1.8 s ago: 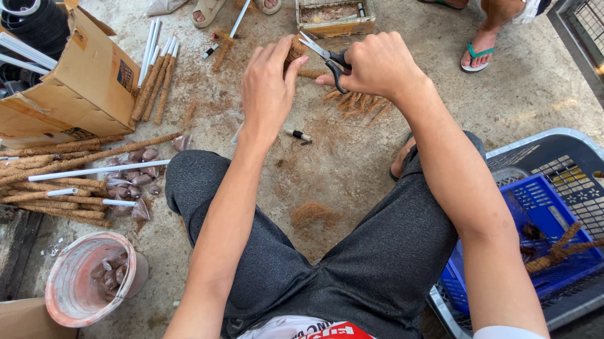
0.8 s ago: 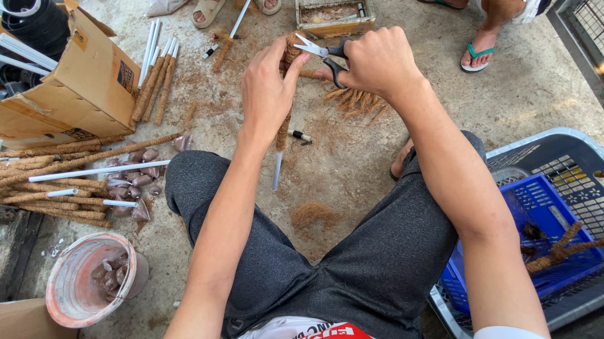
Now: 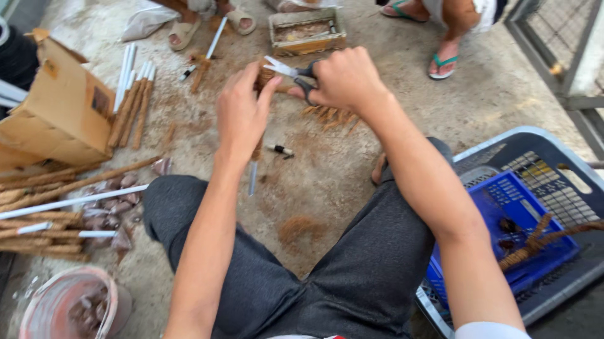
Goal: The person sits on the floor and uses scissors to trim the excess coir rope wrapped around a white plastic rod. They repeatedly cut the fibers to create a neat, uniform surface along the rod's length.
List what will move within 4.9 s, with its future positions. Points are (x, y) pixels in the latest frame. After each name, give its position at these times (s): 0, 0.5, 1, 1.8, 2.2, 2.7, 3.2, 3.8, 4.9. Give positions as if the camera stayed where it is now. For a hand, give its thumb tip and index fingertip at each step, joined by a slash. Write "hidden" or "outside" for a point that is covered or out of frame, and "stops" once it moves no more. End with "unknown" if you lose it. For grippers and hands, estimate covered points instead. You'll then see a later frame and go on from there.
black-handled scissors: (298, 74) (293, 72) (297, 59) (304, 57) stops
coir-wrapped white plastic rod: (260, 127) (270, 116) (294, 126) (288, 116) (293, 146) (294, 140) (290, 142) stops
left hand: (278, 77)/(262, 64) (275, 80)/(254, 79) (284, 87)/(263, 60) (281, 78)/(255, 52) (293, 116)/(277, 104) (289, 110)/(278, 92) (287, 120)/(283, 110) (290, 113)/(292, 107) (273, 115)/(279, 101)
right hand: (296, 93)/(334, 82) (294, 88)/(329, 81) (288, 75)/(326, 74) (292, 69)/(328, 72) stops

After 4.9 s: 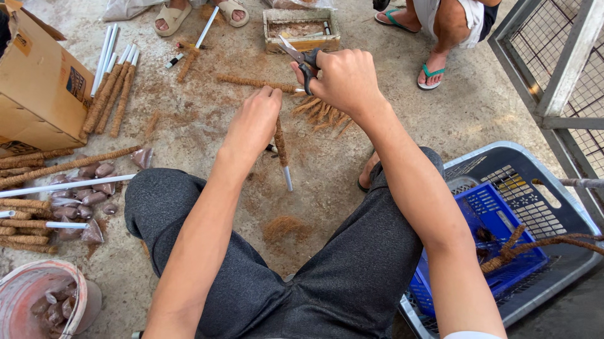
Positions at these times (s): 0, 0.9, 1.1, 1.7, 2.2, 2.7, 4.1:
black-handled scissors: (302, 60) (303, 61) (303, 60) (314, 73) (304, 86) (299, 97) (290, 71)
coir-wrapped white plastic rod: (280, 141) (284, 142) (285, 142) (279, 135) (286, 139) (295, 142) (261, 115)
left hand: (268, 112)/(274, 99) (281, 106)/(283, 101) (280, 109)/(284, 103) (271, 97)/(270, 96) (272, 101)/(277, 92) (295, 120)/(285, 106) (265, 69)/(250, 62)
right hand: (294, 67)/(326, 77) (294, 67)/(325, 77) (294, 68)/(327, 77) (316, 97)/(343, 91) (312, 103)/(334, 93) (316, 114)/(324, 107) (287, 91)/(316, 87)

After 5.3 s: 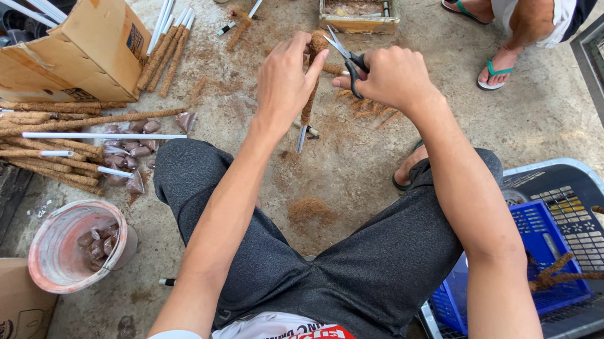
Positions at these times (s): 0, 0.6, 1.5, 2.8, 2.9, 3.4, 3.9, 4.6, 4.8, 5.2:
black-handled scissors: (347, 57) (352, 56) (355, 43) (358, 38) (359, 39) (362, 39) (358, 40) stops
coir-wrapped white plastic rod: (310, 96) (322, 98) (332, 109) (317, 134) (317, 134) (315, 135) (316, 131) (332, 120) (335, 132) (335, 132)
left hand: (327, 52)/(309, 41) (329, 51)/(319, 50) (321, 37)/(323, 33) (321, 34)/(330, 45) (322, 34)/(331, 47) (320, 35)/(327, 46) (325, 38)/(329, 46) (340, 88)/(335, 74) (345, 107)/(339, 93) (341, 115)/(332, 96)
right hand: (336, 86)/(375, 85) (343, 70)/(378, 73) (345, 57)/(378, 53) (366, 46)/(383, 47) (371, 46)/(384, 48) (382, 44)/(391, 47) (374, 47)/(385, 50) (365, 50)/(383, 53) (370, 51)/(382, 52) (370, 57)/(384, 58)

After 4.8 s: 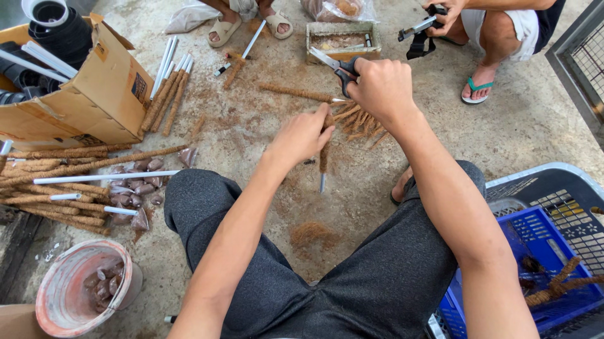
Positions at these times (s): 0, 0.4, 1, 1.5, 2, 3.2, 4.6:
black-handled scissors: (339, 68) (336, 67) (340, 85) (339, 86) stops
coir-wrapped white plastic rod: (325, 151) (325, 151) (315, 128) (311, 162) (320, 164) (326, 144) (322, 170)
left hand: (331, 127)/(325, 114) (329, 134)/(319, 118) (314, 112)/(301, 102) (324, 127)/(302, 118) (326, 136)/(299, 128) (328, 123)/(308, 111) (321, 122)/(298, 129)
right hand: (349, 74)/(359, 74) (350, 80)/(363, 79) (348, 103)/(364, 97) (345, 105)/(366, 101) (349, 106)/(366, 100) (342, 108)/(364, 102) (342, 110)/(363, 102)

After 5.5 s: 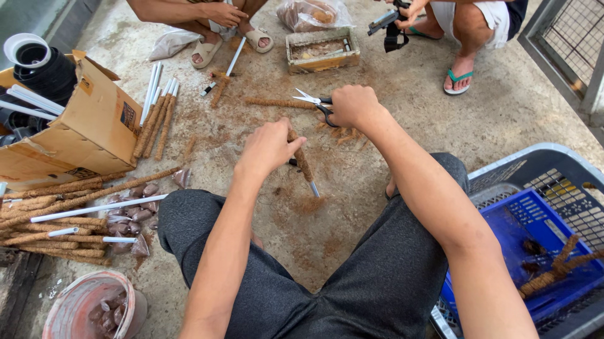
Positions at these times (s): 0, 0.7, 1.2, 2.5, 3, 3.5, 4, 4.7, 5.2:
black-handled scissors: (319, 103) (322, 82) (312, 89) (305, 63) (310, 61) (307, 63) (304, 66) stops
coir-wrapped white plastic rod: (302, 160) (268, 124) (226, 93) (267, 58) (266, 57) (273, 60) (269, 61) (271, 64) (258, 61)
left hand: (305, 143)/(286, 134) (224, 81)/(227, 85) (144, 61)/(163, 67) (257, 68)/(288, 73) (248, 67)/(285, 69) (253, 65)/(296, 73) (254, 66)/(292, 75) (259, 72)/(290, 77) (255, 78)/(276, 71)
right hand: (326, 122)/(345, 111) (305, 95)/(334, 102) (299, 97)/(317, 121) (293, 78)/(321, 55) (319, 64)/(333, 44) (323, 62)/(332, 49) (325, 70)/(333, 68) (322, 74)/(332, 67) (318, 73)/(332, 64)

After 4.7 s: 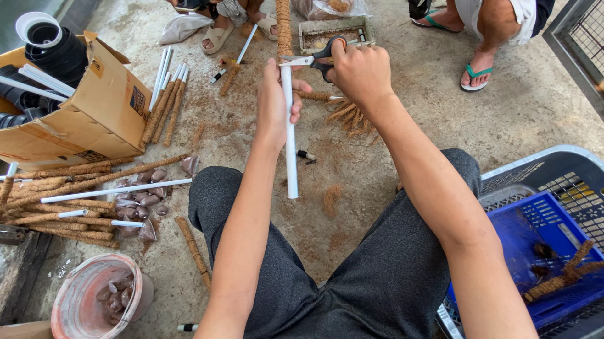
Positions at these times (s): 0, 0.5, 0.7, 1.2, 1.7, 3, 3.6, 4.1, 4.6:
coir-wrapped white plastic rod: (284, 53) (270, 50) (264, 45) (273, 45) (280, 50) stops
left hand: (271, 61)/(303, 67) (267, 67)/(289, 61) (261, 63)/(284, 55) (267, 61)/(291, 58) (271, 63)/(298, 60) (276, 66)/(291, 76) (278, 67)/(295, 70) (279, 66)/(299, 69) (274, 64)/(296, 59)
right hand: (335, 65)/(346, 58) (331, 64)/(347, 56) (330, 63)/(347, 54) (323, 63)/(343, 58) (334, 68)/(343, 62) (335, 67)/(347, 63) (332, 66)/(347, 62) (337, 68)/(348, 63) (339, 66)/(348, 61)

